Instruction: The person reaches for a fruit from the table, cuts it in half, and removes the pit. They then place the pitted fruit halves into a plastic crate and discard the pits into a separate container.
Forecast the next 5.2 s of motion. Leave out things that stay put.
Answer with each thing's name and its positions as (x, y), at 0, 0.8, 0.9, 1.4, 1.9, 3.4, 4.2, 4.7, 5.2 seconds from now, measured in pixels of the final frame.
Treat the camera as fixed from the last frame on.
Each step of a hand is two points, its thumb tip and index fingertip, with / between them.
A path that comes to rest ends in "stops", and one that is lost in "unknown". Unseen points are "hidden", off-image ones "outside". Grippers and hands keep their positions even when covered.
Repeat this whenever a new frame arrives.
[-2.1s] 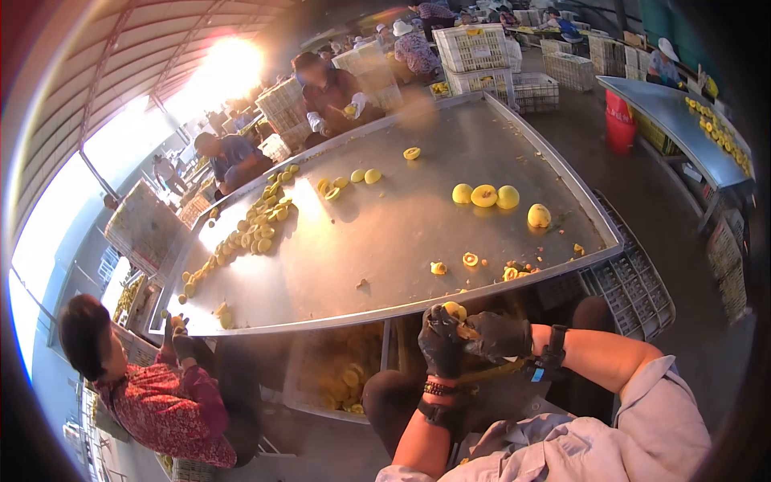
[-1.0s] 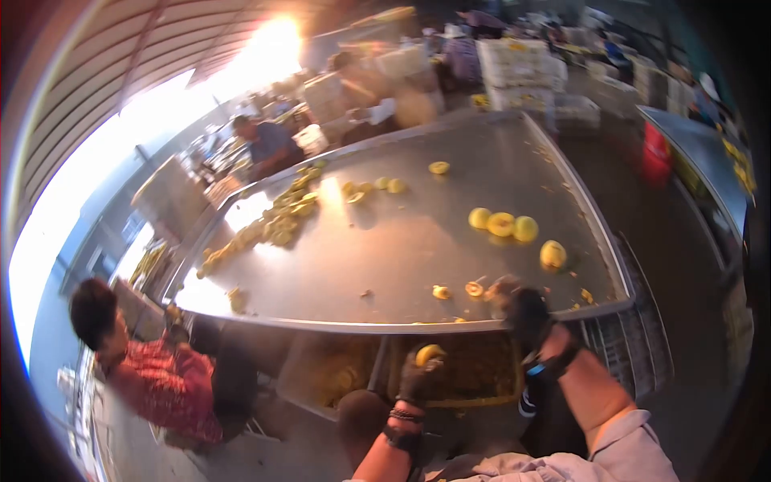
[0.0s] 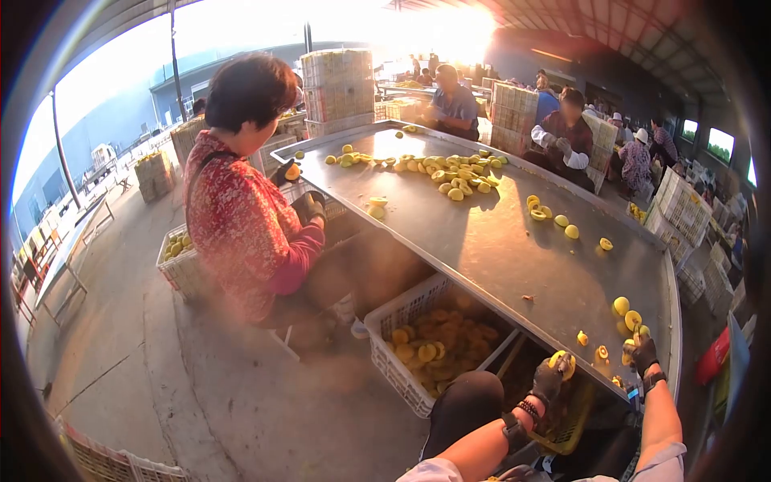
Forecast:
pitting knife: hidden (592, 342) (599, 340) (612, 364) hidden (609, 384) (593, 379) (589, 387) (587, 395)
yellow peach half: (630, 347) (584, 348) (588, 348) (610, 357) (609, 372) (610, 381) (595, 374) (591, 382) (589, 383)
left hand: (565, 355)/(564, 358) (568, 341)/(591, 343) (581, 345)/(601, 347) (608, 365)/(605, 358) (604, 358)/(609, 368) (611, 392)/(608, 372) (587, 374)/(588, 362) (587, 366)/(587, 373) (585, 373)/(583, 373)
right hand: (625, 346)/(633, 338) (577, 356)/(588, 339) (590, 355)/(598, 341) (603, 373)/(607, 369) (612, 377)/(619, 360) (602, 389)/(601, 385) (594, 388)/(595, 380) (589, 402)/(589, 391) (581, 409)/(580, 397)

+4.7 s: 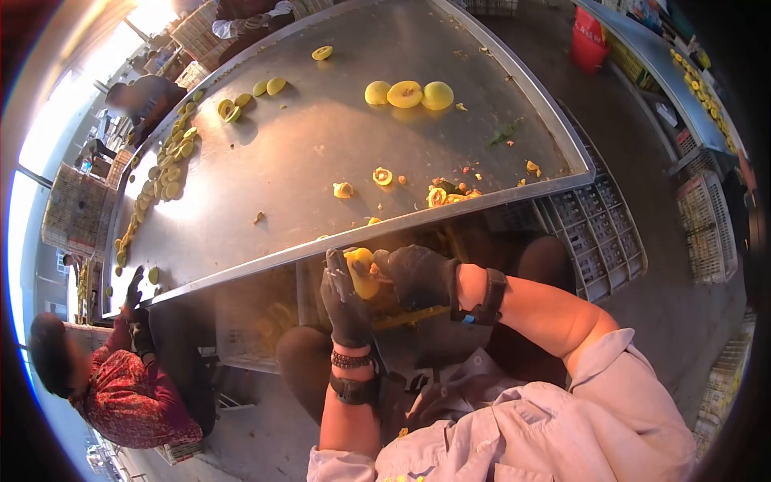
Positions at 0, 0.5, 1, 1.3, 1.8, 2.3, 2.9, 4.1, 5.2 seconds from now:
pitting knife: (372, 270) (384, 276) (383, 282) (384, 285) (383, 298) (373, 310) (357, 318) hidden (340, 265)
yellow peach half: (360, 271) (365, 267) (369, 267) (375, 270) (376, 280) (370, 283) (351, 283) hidden hidden
yellow peach half: (405, 94) (405, 94) (405, 94) (405, 94) (405, 94) (405, 94) (405, 94) (393, 95) (316, 272)
left hand: (335, 260)/(356, 253) (348, 262)/(356, 254) (353, 259)/(352, 253) (357, 260)/(360, 258) (355, 265)/(360, 264) (358, 278)/(355, 268) (340, 283)/(328, 268) (292, 271)/(314, 254) (317, 284)/(297, 262)
right hand: (390, 287)/(381, 270) (390, 301)/(376, 286) (385, 301)/(381, 290) (384, 307)/(374, 297) (376, 319)/(371, 316) (371, 325)/(368, 326) (359, 333)/(359, 334) (393, 101)/(390, 90) (346, 281)/(344, 258)

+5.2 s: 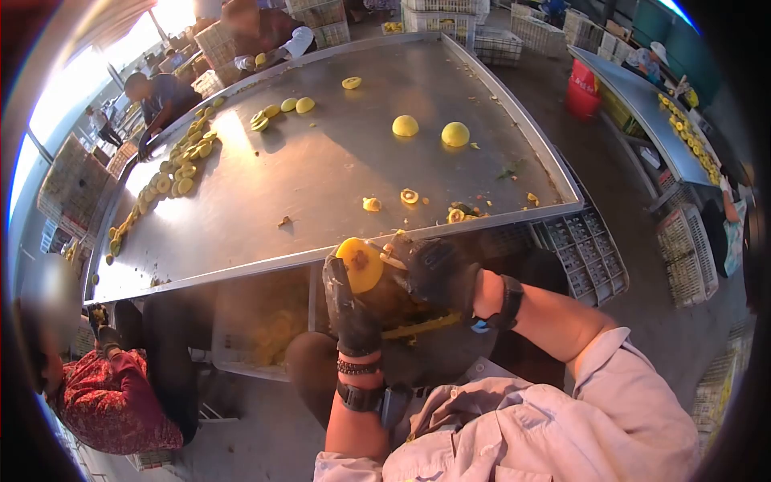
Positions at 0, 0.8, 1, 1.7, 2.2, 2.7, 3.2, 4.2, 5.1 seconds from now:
pitting knife: (388, 254) (377, 266) (379, 264) (398, 284) (411, 289) (400, 145) (390, 128) (390, 257) (416, 281)
yellow peach half: (358, 264) (360, 260) (364, 259) (386, 268) (369, 276) (269, 296) hidden hidden hidden
yellow peach half: (405, 127) (405, 127) (405, 127) (405, 127) (405, 127) (405, 127) (396, 135) (371, 258) (399, 276)
left hand: (364, 271)/(343, 251) (367, 275)/(345, 258) (374, 273)/(349, 257) (385, 268)/(373, 262) (346, 270)/(353, 262) (288, 278)/(312, 255) (330, 252)/(348, 247) (383, 266)/(355, 243) (385, 270)/(382, 255)
right hand: (392, 269)/(391, 249) (397, 283)/(388, 270) (400, 283)/(392, 265) (402, 294)/(397, 284) (412, 307)/(415, 299) (408, 153)/(402, 146) (398, 146)/(392, 127) (397, 277)/(399, 255) (424, 302)/(417, 290)

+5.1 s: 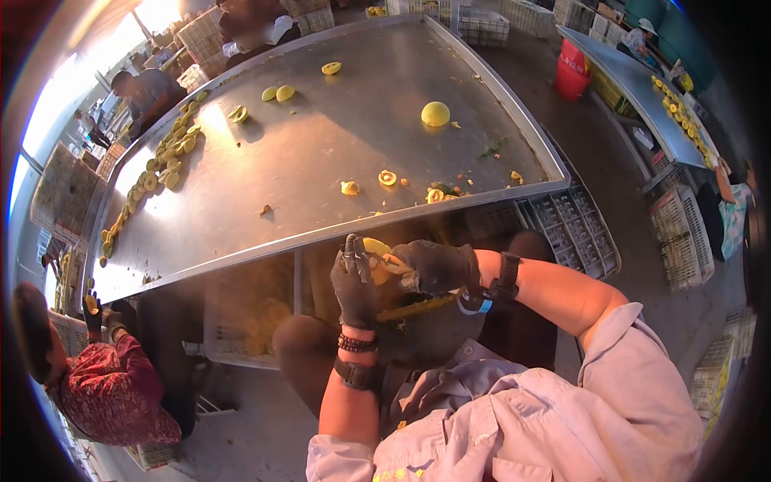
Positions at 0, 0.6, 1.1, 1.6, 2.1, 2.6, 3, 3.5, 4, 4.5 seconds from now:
pitting knife: (392, 264) (393, 268) (392, 275) (384, 260) (403, 132) (409, 128) (371, 244) (393, 243) (382, 236) (387, 238)
yellow peach half: (376, 259) (374, 256) (374, 254) (331, 267) hidden hidden hidden hidden hidden hidden
yellow peach half: (435, 114) (435, 114) (435, 114) (435, 114) (435, 114) (409, 142) (360, 257) (361, 241) (364, 248) (363, 240)
peach pit with flesh: hidden hidden hidden (370, 247) (390, 136) (394, 142) (340, 181) stops
left hand: (361, 253)/(359, 239) (360, 252)/(362, 241) (365, 248)/(362, 239) (307, 259)/(330, 258) (314, 244)/(330, 235) (330, 238)/(344, 231) (337, 243)/(368, 229) (360, 244)/(356, 224) (352, 246)/(358, 228) (368, 243)/(361, 225)
right hand: (400, 285)/(393, 273) (395, 291)/(383, 284) (387, 294)/(383, 287) (379, 290)/(377, 284) (412, 141)/(402, 131) (411, 140)/(412, 122) (370, 265)/(363, 230) (386, 255)/(383, 235) (374, 251)/(370, 219) (392, 258)/(394, 236)

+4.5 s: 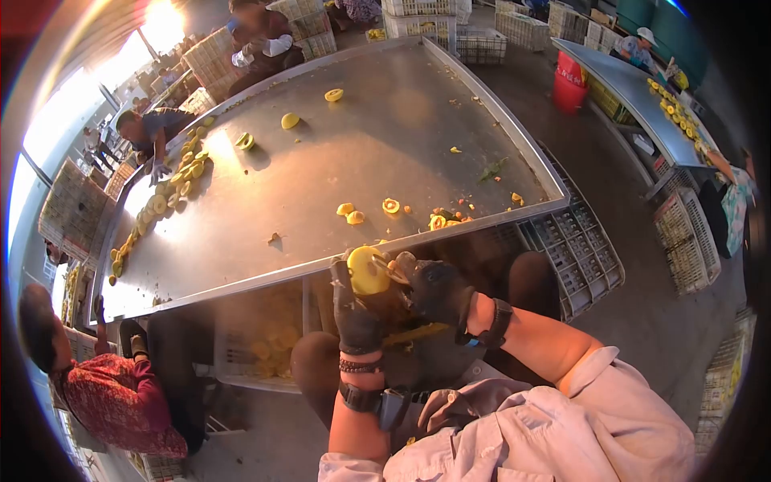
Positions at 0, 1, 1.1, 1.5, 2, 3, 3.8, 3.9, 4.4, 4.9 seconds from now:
pitting knife: (390, 266) (375, 282) (375, 280) (378, 277) (379, 279) (397, 289) (407, 295) (407, 299) stops
yellow peach half: (367, 270) (363, 275) (363, 277) (367, 276) (368, 277) (385, 282) (396, 278) (397, 281) (398, 284) (399, 287)
left hand: (371, 272)/(366, 255) (371, 278)/(352, 268) (379, 280)/(345, 270) (368, 279)/(345, 265) (378, 282)/(349, 268) (394, 287)/(360, 263) (389, 279)/(383, 264) (390, 280)/(386, 266) (399, 289)/(388, 271) (387, 282)/(391, 276)
right hand: (396, 285)/(397, 264) (394, 308)/(388, 283) (396, 299)/(391, 280) (395, 291)/(392, 277) (395, 306)/(391, 287) (404, 308)/(403, 301) (404, 312)/(408, 318) (405, 317)/(409, 320) (407, 325)/(408, 318) (406, 322)/(410, 324)

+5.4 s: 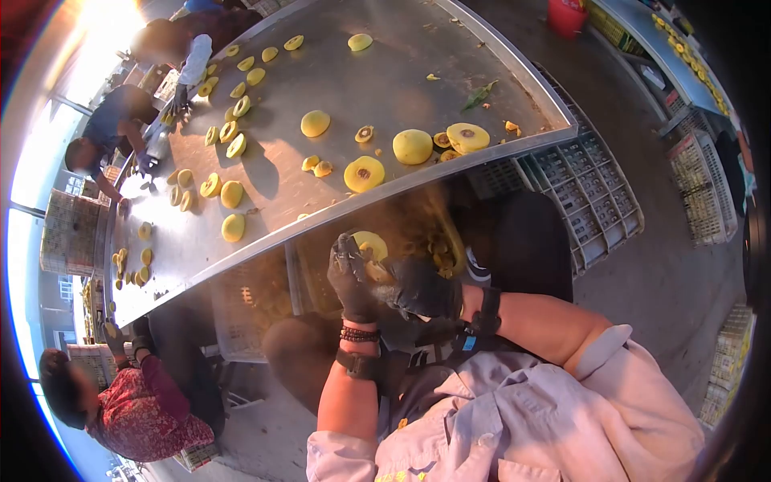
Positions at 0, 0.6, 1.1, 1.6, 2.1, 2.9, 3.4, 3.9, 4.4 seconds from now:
pitting knife: (378, 272) (375, 259) (339, 158) (285, 237) (333, 265) (357, 283) (351, 275) (213, 239) (222, 262)
yellow peach half: (369, 248) (263, 275) hidden hidden hidden hidden hidden hidden hidden
yellow peach half: (364, 175) (364, 175) (355, 181) (290, 264) (317, 264) (348, 252) (227, 323) hidden hidden
yellow peach half: (234, 227) (234, 227) (234, 227) (234, 227) (234, 227) (234, 227) (234, 227) (224, 238) (239, 284)
left hand: (359, 249)/(356, 235) (258, 278)/(273, 255) (254, 265)/(267, 245) (319, 263)/(275, 242) (293, 259)/(302, 244) (342, 251)/(325, 234) (222, 306)/(243, 284) (233, 294)/(246, 277) (236, 292)/(210, 281)
right hand: (373, 288)/(381, 289) (380, 275)/(374, 255) (352, 183)/(350, 160) (295, 259)/(292, 230) (350, 279)/(346, 263) (351, 293)/(357, 299) (365, 281)/(352, 269) (224, 241)/(217, 231) (233, 279)/(234, 275)

